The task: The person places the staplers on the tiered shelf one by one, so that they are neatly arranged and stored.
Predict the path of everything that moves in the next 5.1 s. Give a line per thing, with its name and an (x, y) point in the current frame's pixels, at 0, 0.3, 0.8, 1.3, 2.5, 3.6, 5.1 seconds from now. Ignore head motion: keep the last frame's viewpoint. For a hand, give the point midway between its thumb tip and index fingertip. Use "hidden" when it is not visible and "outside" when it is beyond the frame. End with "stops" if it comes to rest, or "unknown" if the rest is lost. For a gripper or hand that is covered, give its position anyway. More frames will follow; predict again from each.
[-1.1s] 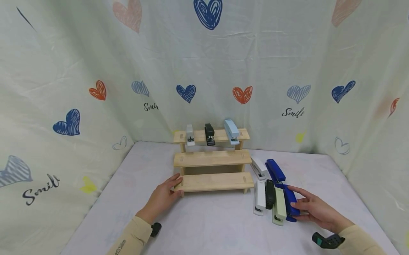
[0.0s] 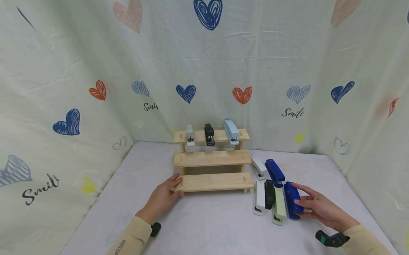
dark blue stapler: (293, 200) (296, 190) (280, 174) (254, 169) (198, 164) (193, 160) (193, 160)
right hand: (295, 194) (298, 185) (280, 168) (252, 163) (193, 158) (190, 158) (189, 157)

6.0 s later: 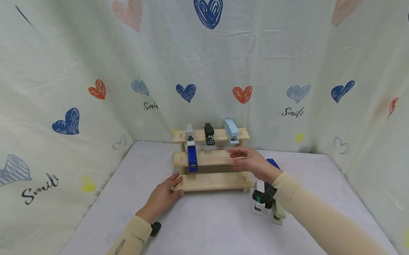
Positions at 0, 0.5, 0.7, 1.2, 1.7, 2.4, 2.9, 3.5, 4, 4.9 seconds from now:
dark blue stapler: (273, 163) (273, 163) (273, 163) (273, 163) (273, 163) (276, 172) (277, 172) (276, 172) (279, 173) (287, 170)
right hand: (228, 157) (266, 162) (272, 165) (280, 168) (283, 170) (278, 171) (277, 172) (276, 172) (280, 173) (288, 169)

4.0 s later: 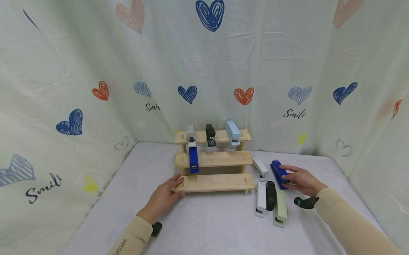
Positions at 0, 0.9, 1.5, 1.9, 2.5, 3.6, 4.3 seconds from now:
dark blue stapler: (280, 174) (287, 170) (273, 168) (254, 169) (224, 166) (214, 161) (213, 160)
right hand: (282, 174) (289, 170) (275, 168) (256, 168) (224, 163) (211, 159) (210, 158)

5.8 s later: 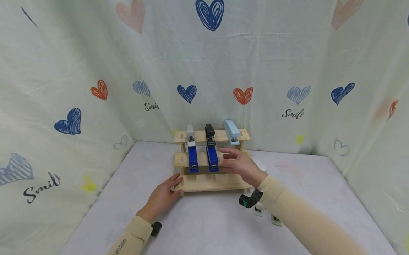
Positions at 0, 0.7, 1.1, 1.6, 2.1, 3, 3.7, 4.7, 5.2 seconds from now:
pale green stapler: (277, 220) (277, 220) (279, 206) (279, 208) (281, 207) (286, 201) (288, 199) (259, 174) (241, 167)
right hand: (220, 157) (281, 187) (278, 199) (277, 200) (279, 200) (287, 193) (289, 191) (258, 162) (241, 157)

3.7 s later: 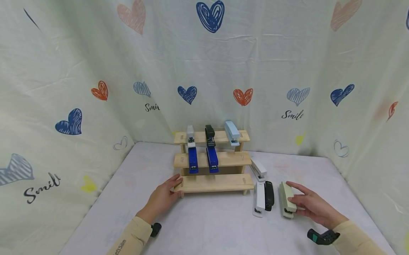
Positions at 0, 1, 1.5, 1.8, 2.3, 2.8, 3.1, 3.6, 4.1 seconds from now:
pale green stapler: (288, 199) (259, 172) (242, 165) (240, 164) (237, 162) (237, 162) (237, 161) stops
right hand: (289, 192) (258, 163) (241, 158) (237, 157) (236, 158) (237, 160) (238, 159) stops

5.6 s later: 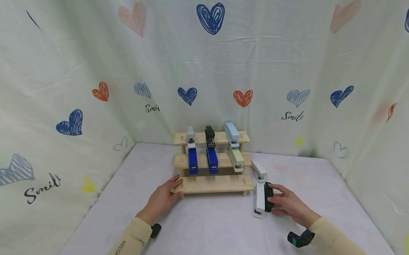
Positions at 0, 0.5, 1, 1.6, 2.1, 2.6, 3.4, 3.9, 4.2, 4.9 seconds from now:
black stapler: (268, 197) (269, 196) (268, 197) (268, 196) (268, 197) (270, 196) (273, 189) (268, 184) (251, 187) (207, 194)
right hand: (268, 194) (267, 194) (267, 194) (267, 194) (268, 195) (270, 195) (273, 188) (268, 182) (250, 185) (205, 193)

